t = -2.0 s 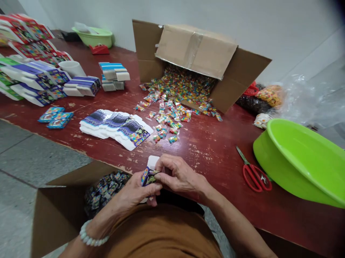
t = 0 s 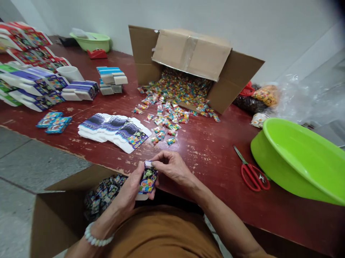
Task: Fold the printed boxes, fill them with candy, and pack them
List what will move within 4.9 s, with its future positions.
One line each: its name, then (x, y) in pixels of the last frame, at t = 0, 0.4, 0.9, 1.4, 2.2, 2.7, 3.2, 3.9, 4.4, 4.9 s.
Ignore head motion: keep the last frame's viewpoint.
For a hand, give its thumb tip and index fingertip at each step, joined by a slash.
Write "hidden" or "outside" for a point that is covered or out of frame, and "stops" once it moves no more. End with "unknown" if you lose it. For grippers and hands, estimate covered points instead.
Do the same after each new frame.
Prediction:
purple printed candy box: (147, 180) (145, 180) (145, 180) (135, 179) (156, 185) (149, 179) (145, 180) (144, 181) (141, 184) (109, 186)
small clear candy packet: (171, 141) (171, 141) (171, 141) (168, 144) (154, 167) (154, 164) hidden hidden hidden hidden
left hand: (146, 160)/(157, 176) (147, 162)/(154, 158) (154, 172)/(152, 161) (143, 172)/(137, 163) (159, 190)/(162, 175) (156, 173)/(155, 169) (148, 163)/(153, 166) (140, 156)/(156, 154) (139, 157)/(155, 157) (104, 165)/(111, 157)
right hand: (150, 164)/(152, 163) (150, 168)/(151, 171) (149, 167)/(145, 167) (171, 146)/(166, 142) (154, 159)/(156, 157) (155, 157)/(151, 156) (153, 164)/(153, 157) (148, 165)/(148, 167) (144, 168)/(148, 172) (141, 146)/(144, 139)

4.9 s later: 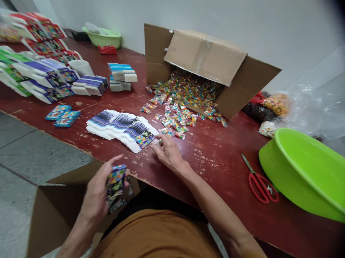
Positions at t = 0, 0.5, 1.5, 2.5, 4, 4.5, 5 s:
purple printed candy box: (144, 138) (144, 139) (142, 174) (147, 184) (136, 208) (128, 192) (142, 183)
small clear candy packet: hidden hidden (163, 142) (163, 142) (163, 141) (150, 162) (148, 171)
left hand: (113, 164)/(119, 156) (99, 166)/(96, 158) (157, 171)/(155, 172) (150, 166)/(145, 162) (138, 200)/(135, 190) (133, 192)/(136, 185) (146, 175)/(150, 169)
right hand: (150, 147)/(152, 140) (147, 138)/(156, 131) (147, 163)/(147, 164) (149, 165)/(151, 158) (160, 144)/(161, 139) (153, 158)/(153, 160) (148, 168)/(148, 163)

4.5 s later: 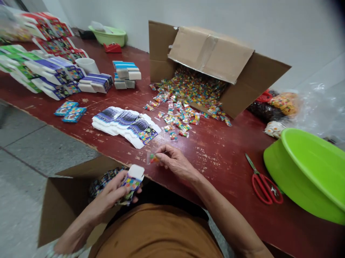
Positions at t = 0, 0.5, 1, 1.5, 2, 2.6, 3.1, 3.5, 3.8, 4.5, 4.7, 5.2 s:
purple printed candy box: (131, 186) (144, 178) (146, 180) (147, 182) (145, 182) (142, 184) (97, 182) hidden hidden hidden hidden hidden
purple printed candy box: (147, 134) (147, 134) (147, 134) (147, 134) (147, 134) (147, 134) (147, 134) (146, 137) (145, 182) (149, 164) (149, 169) (148, 178)
small clear candy packet: (153, 158) (151, 167) hidden hidden hidden hidden hidden hidden hidden hidden hidden hidden
left hand: (135, 186)/(139, 180) (149, 170)/(152, 165) (146, 162)/(153, 170) (151, 162)/(153, 170) (142, 157)/(156, 161) (147, 161)/(154, 160) (92, 167)/(93, 164) (108, 163)/(101, 154) (149, 177)/(161, 176) (154, 165)/(147, 158) (151, 167)/(137, 152) (145, 164)/(146, 164)
right hand: (156, 154)/(156, 157) (151, 164)/(151, 159) (150, 166)/(152, 160) (149, 169)/(148, 166) (147, 170)/(147, 168) (145, 172)/(143, 172) (149, 135)/(155, 126) (154, 131)/(158, 130) (149, 154)/(148, 154) (151, 157)/(153, 160) (152, 157)/(154, 150) (149, 160)/(153, 159)

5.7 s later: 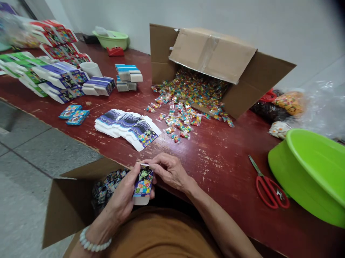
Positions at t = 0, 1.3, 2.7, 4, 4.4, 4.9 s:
purple printed candy box: (143, 184) (136, 178) (152, 181) (148, 185) (126, 183) hidden
left hand: (145, 162)/(152, 165) (143, 171)/(134, 159) (157, 165)/(159, 166) (146, 159)/(159, 157) (126, 161)/(130, 155) (124, 157)/(122, 149)
right hand: (151, 164)/(150, 169) (176, 142)/(171, 140) (153, 168)/(154, 158) (152, 169)/(152, 172) (150, 153)/(149, 144) (150, 137)/(159, 130)

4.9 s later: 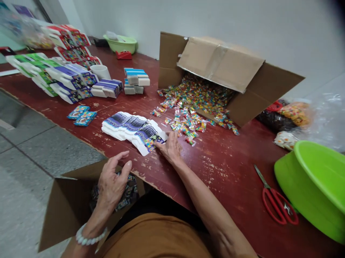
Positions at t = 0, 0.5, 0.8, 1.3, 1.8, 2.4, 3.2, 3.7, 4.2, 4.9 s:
purple printed candy box: (153, 141) (155, 186) (159, 187) (163, 175) (162, 188) (156, 187) (161, 182) (150, 206) (133, 194) (161, 182)
small clear candy packet: (190, 141) (190, 141) (190, 141) (190, 141) (190, 141) (190, 141) (190, 141) (190, 140) (187, 148) (170, 172)
small clear candy packet: hidden hidden hidden hidden hidden hidden (195, 135) (195, 135) (191, 142) (181, 153)
left hand: (131, 161)/(129, 153) (156, 181)/(166, 178) (169, 190)/(167, 192) (166, 176)/(149, 159) (159, 172)/(157, 172) (155, 165)/(165, 169) (158, 160)/(163, 157) (153, 195)/(149, 191) (140, 190)/(140, 182) (167, 187)/(166, 176)
right hand: (156, 141)/(165, 135) (164, 159)/(165, 159) (167, 163)/(164, 158) (166, 163)/(165, 159) (162, 167)/(166, 171) (161, 168)/(162, 172) (164, 168)/(165, 175) (189, 144)/(190, 139) (187, 150)/(186, 149) (173, 170)/(169, 171)

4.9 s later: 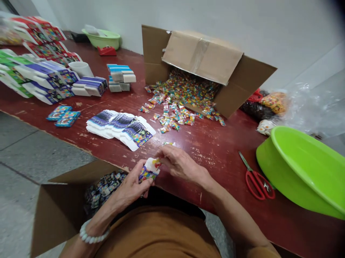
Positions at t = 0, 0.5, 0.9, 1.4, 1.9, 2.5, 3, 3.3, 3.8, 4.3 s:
purple printed candy box: (148, 174) (146, 177) (147, 177) (140, 182) (140, 181) (134, 180) (134, 181) (134, 180) (114, 182) hidden
left hand: (155, 179)/(155, 169) (145, 159)/(154, 160) (151, 164)/(154, 157) (137, 155)/(156, 156) (138, 157)/(154, 156) (138, 158)/(149, 155) (137, 157)/(150, 155) (136, 157)/(150, 157) (115, 165)/(123, 159) (99, 167)/(91, 158)
right hand: (160, 162)/(156, 163) (153, 163)/(156, 150) (149, 167)/(148, 163) (142, 169)/(144, 172) (143, 169)/(146, 172) (134, 169)/(138, 167) (136, 166)/(141, 169) (136, 165)/(141, 170) (140, 148)/(142, 144) (146, 135)/(152, 129)

